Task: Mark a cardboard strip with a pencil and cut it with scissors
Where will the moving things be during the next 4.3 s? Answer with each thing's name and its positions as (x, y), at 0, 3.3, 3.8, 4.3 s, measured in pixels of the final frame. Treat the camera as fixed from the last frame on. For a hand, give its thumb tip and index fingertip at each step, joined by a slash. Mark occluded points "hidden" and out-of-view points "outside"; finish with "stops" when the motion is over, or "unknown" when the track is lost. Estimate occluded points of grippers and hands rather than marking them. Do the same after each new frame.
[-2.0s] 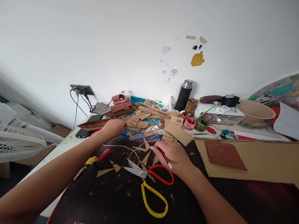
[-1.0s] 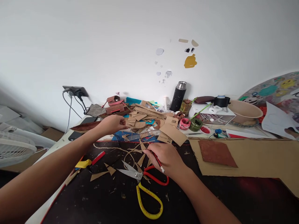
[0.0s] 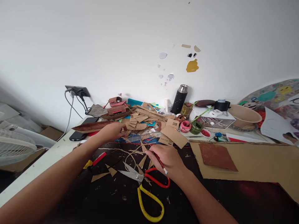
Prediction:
red pencil: (160, 162) (163, 140) stops
small cardboard triangle: (143, 147) (147, 131) stops
short cardboard strip: (126, 133) (143, 135) (143, 135) (142, 128)
right hand: (148, 151)/(151, 158) (148, 132)/(149, 140) stops

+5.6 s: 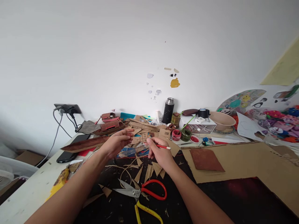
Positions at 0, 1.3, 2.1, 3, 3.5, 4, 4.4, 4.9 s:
left hand: (133, 137)/(135, 131) (144, 138)/(145, 132) (140, 138)/(141, 137) (144, 139)/(144, 140) (145, 140)/(145, 140) (145, 140)/(143, 142) (144, 141)/(141, 144) (145, 142)/(141, 144)

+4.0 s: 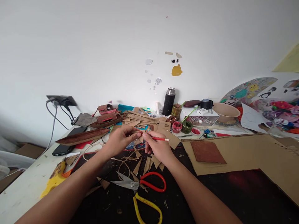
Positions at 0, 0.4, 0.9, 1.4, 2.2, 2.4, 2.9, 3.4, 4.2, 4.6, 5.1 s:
left hand: (143, 133)/(142, 135) (142, 134)/(139, 137) (143, 135)/(139, 137) (144, 137)/(140, 138) (142, 135)/(137, 136) (142, 135)/(137, 136) (142, 134)/(137, 136) (140, 134)/(135, 136) (142, 134)/(141, 139) (143, 135)/(139, 139) (143, 136)/(138, 138)
right hand: (142, 132)/(140, 140) (145, 129)/(144, 136) (147, 128)/(146, 133) (145, 129)/(144, 133) (144, 131)/(147, 135) (146, 128)/(148, 136) (145, 130)/(147, 138) (143, 132)/(145, 136) (141, 134)/(143, 138) stops

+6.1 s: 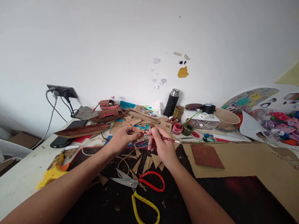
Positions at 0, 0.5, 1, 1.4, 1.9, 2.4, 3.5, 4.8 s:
red pencil: (165, 138) (163, 139) (160, 141) (160, 141) (162, 139) (160, 140) (161, 140) (158, 141)
left hand: (145, 133)/(138, 135) (144, 134)/(138, 135) (143, 131)/(136, 133) (142, 130)/(135, 133) (144, 133)/(138, 135) (141, 138)/(138, 139) stops
right hand: (152, 127)/(147, 136) (151, 128)/(147, 136) (147, 131)/(144, 139) (147, 131)/(143, 139) (150, 128)/(146, 137) (147, 131)/(144, 140) (149, 130)/(146, 138) (146, 132)/(144, 140)

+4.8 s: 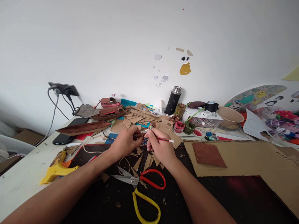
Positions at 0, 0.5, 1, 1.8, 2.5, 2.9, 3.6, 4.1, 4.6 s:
red pencil: (159, 139) (161, 137) (161, 136) (159, 138) (152, 142) (152, 143) (154, 153) (149, 150) (148, 150)
small cardboard triangle: (143, 133) (143, 131) (144, 128) (146, 131) (141, 139) (139, 136) (134, 122) (136, 126) (137, 127)
short cardboard strip: (138, 135) (138, 131) (139, 125) (142, 131) (136, 137) (135, 135) (131, 120) (132, 124) (133, 125)
left hand: (141, 138)/(139, 138) (142, 134)/(139, 135) (144, 127)/(136, 131) (148, 133)/(141, 135) (142, 142)/(141, 140) (143, 143)/(138, 139) (137, 125)/(133, 125) (140, 127)/(137, 127) (142, 130)/(138, 128)
right hand: (147, 130)/(145, 138) (149, 129)/(147, 137) (149, 127)/(147, 133) (144, 134)/(146, 137) (140, 143)/(143, 144) (140, 139)/(142, 141) (139, 140)/(137, 144) stops

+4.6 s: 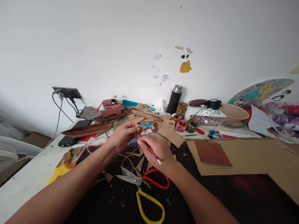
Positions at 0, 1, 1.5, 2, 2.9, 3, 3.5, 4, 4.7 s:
red pencil: (150, 150) (153, 148) (152, 149) (154, 148) (162, 137) (161, 137) (162, 136) (166, 135) (166, 135)
small cardboard triangle: (138, 128) (138, 127) (139, 126) (138, 126) (146, 130) (147, 131) (147, 133) (147, 131) (147, 135)
short cardboard strip: (135, 126) (135, 125) (135, 124) (134, 124) (141, 127) (142, 127) (142, 131) (139, 127) (142, 135)
left hand: (143, 130)/(140, 128) (142, 127)/(137, 128) (142, 127)/(137, 128) (141, 126)/(137, 127) (146, 129)/(141, 130) (147, 130)/(142, 131) (147, 132)/(145, 132) (142, 126)/(141, 126) (149, 135)/(140, 141)
right hand: (140, 140)/(137, 144) (143, 137)/(141, 143) (142, 139)/(140, 144) (143, 138)/(140, 144) (149, 128)/(149, 133) (149, 129)/(148, 132) (149, 128)/(149, 133) (152, 126)/(153, 132) (153, 126)/(153, 131)

